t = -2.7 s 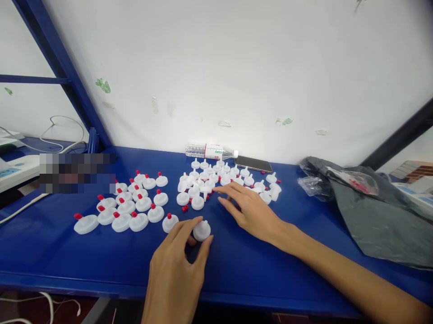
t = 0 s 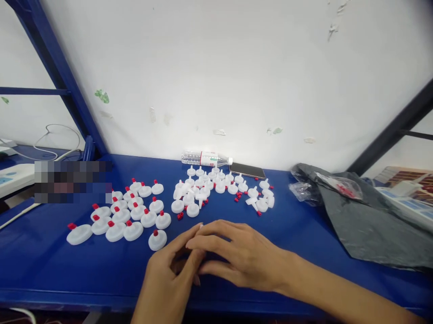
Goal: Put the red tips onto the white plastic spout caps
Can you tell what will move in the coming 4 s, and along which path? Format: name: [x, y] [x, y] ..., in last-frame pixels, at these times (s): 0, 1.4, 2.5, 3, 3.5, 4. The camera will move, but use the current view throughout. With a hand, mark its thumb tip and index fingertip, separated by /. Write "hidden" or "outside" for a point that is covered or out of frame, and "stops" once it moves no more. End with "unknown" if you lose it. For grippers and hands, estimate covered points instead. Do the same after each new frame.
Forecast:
white plastic spout cap: hidden [204, 237] [207, 240] [205, 243] [162, 235] [167, 236]
small red tip: hidden [213, 225] [207, 229] [204, 235] [162, 229] [163, 230]
left hand: [208, 241]/[204, 227] [210, 240]/[206, 226] [209, 242]/[206, 228] [205, 245]/[204, 235] [165, 238]/[159, 225] [163, 235]/[158, 226]
right hand: [199, 272]/[190, 249] [215, 228]/[213, 229] [208, 232]/[206, 232] [205, 237]/[201, 226] [217, 217]/[202, 202] [214, 216]/[202, 206]

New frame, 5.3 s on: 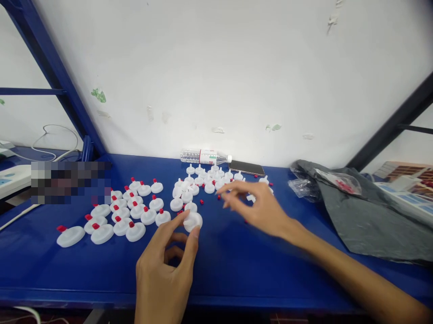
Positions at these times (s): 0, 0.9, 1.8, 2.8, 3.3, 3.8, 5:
white plastic spout cap: [193, 221] [203, 230] [203, 235] [141, 245] [141, 240] stops
white plastic spout cap: [191, 208] [191, 208] [191, 208] [191, 208] [191, 208] [204, 229] [199, 233]
small red tip: hidden [222, 223] [205, 228] [138, 238] [137, 232] stops
left hand: [197, 228]/[187, 213] [206, 231]/[202, 221] [206, 235]/[207, 226] [140, 246]/[138, 240] unknown
right hand: [225, 197]/[217, 197] [223, 228]/[221, 227] [206, 233]/[205, 231] [205, 223]/[195, 205] [211, 206]/[201, 202] [210, 211]/[207, 210] [206, 222]/[195, 222]

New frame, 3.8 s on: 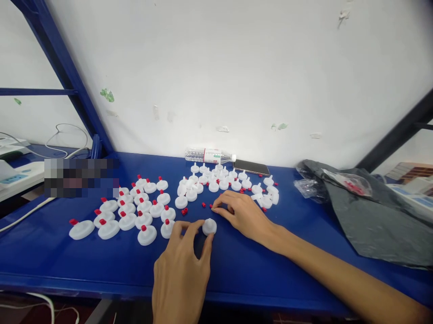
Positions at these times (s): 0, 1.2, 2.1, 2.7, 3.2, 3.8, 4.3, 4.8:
white plastic spout cap: [209, 227] [204, 230] [194, 226] [197, 227] [208, 234] [153, 231] [143, 231] [150, 212]
small red tip: [211, 206] hidden [205, 229] [206, 219] [205, 225] [150, 226] [140, 224] [149, 205]
bunch of white caps with red tips: [127, 209] [127, 209] [127, 209] [127, 209] [127, 209] [127, 209] [127, 209] [134, 200]
left hand: [205, 231]/[205, 226] [205, 229]/[202, 225] [202, 226]/[192, 221] [203, 230]/[197, 218] [208, 236]/[208, 233] [153, 233]/[148, 224] [125, 230]/[40, 205] [149, 209]/[109, 186]
right hand: [214, 209]/[212, 208] [210, 219]/[200, 219] [208, 231]/[202, 222] [208, 219]/[207, 220] [205, 228]/[206, 229] [212, 208]/[207, 222] [201, 229]/[202, 224] [168, 214]/[167, 213]

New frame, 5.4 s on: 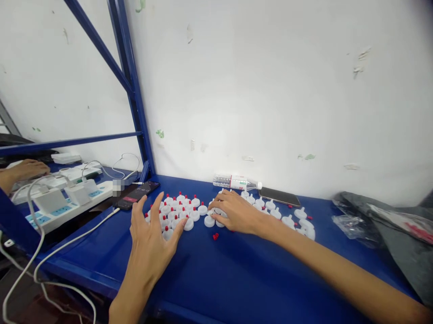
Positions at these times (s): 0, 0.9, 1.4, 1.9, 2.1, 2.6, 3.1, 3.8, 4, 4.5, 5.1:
white plastic spout cap: hidden [211, 222] [240, 262] [245, 260] [244, 261] [238, 261] [194, 240] stops
white plastic spout cap: hidden hidden hidden hidden hidden [304, 234] [297, 231] [260, 252] [259, 248] [253, 263] [252, 254]
small red tip: hidden hidden hidden [244, 249] [242, 253] hidden hidden [193, 233] stops
small red tip: hidden hidden hidden hidden hidden hidden [216, 235] [219, 239] [218, 240] [215, 243] [229, 248]
left hand: [181, 216]/[163, 196] [209, 217]/[210, 216] [233, 253]/[239, 255] [240, 265]/[244, 258] [239, 265]/[242, 258] [228, 255]/[240, 255] [189, 232]/[195, 227] [209, 243]/[215, 236] [209, 243]/[214, 237] [205, 250]/[212, 245] [229, 250]/[232, 249]
right hand: [213, 216]/[210, 210] [235, 235]/[235, 236] [240, 235]/[237, 237] [244, 252]/[240, 248] [241, 258]/[238, 255] [246, 266]/[242, 242] [286, 233]/[284, 231] [256, 253]/[254, 253] [255, 254]/[246, 239] [249, 282]/[241, 261] [249, 272]/[244, 251]

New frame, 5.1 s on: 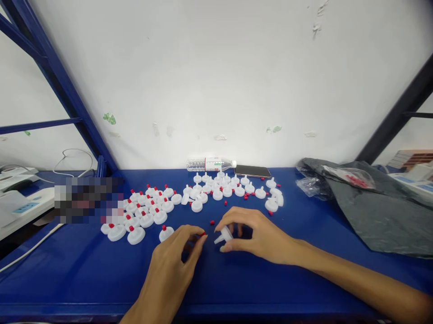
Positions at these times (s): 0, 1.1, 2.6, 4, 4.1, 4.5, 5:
white plastic spout cap: [225, 235] [224, 247] [171, 231] stops
white plastic spout cap: hidden hidden [270, 191] [218, 256] [218, 258] [219, 255] [208, 243]
small red tip: [203, 234] [217, 247] [169, 223] stops
left hand: [202, 236]/[205, 234] [216, 248]/[221, 245] [193, 236]/[199, 225] [215, 249]/[228, 246] [214, 249]/[230, 247] [212, 251]/[229, 243] [204, 242]/[210, 230]
right hand: [222, 254]/[217, 234] [221, 274]/[220, 233] [266, 191]/[273, 196] [219, 264]/[217, 248] [219, 265]/[218, 248] [217, 265]/[217, 248] [264, 179]/[266, 183]

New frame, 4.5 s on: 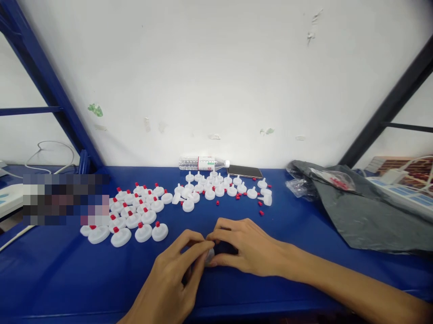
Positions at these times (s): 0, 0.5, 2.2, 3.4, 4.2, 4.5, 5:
white plastic spout cap: [209, 257] [198, 244] [174, 235] stops
white plastic spout cap: [267, 199] [267, 199] [212, 255] [214, 253] [190, 234] stops
white plastic spout cap: hidden hidden [266, 193] [266, 193] [266, 193] [266, 193] [220, 274]
small red tip: [261, 213] [261, 213] hidden hidden [189, 227] stops
left hand: [203, 252]/[220, 244] [195, 243]/[202, 231] [211, 260]/[221, 245] [214, 260]/[217, 229] [206, 258]/[206, 240] [203, 256]/[207, 241] [214, 271]/[228, 251]
right hand: [207, 267]/[207, 249] [256, 180]/[258, 184] [255, 206]/[263, 214] [209, 242]/[214, 242] [250, 183]/[254, 194] [264, 191]/[268, 191] [220, 270]/[218, 270]

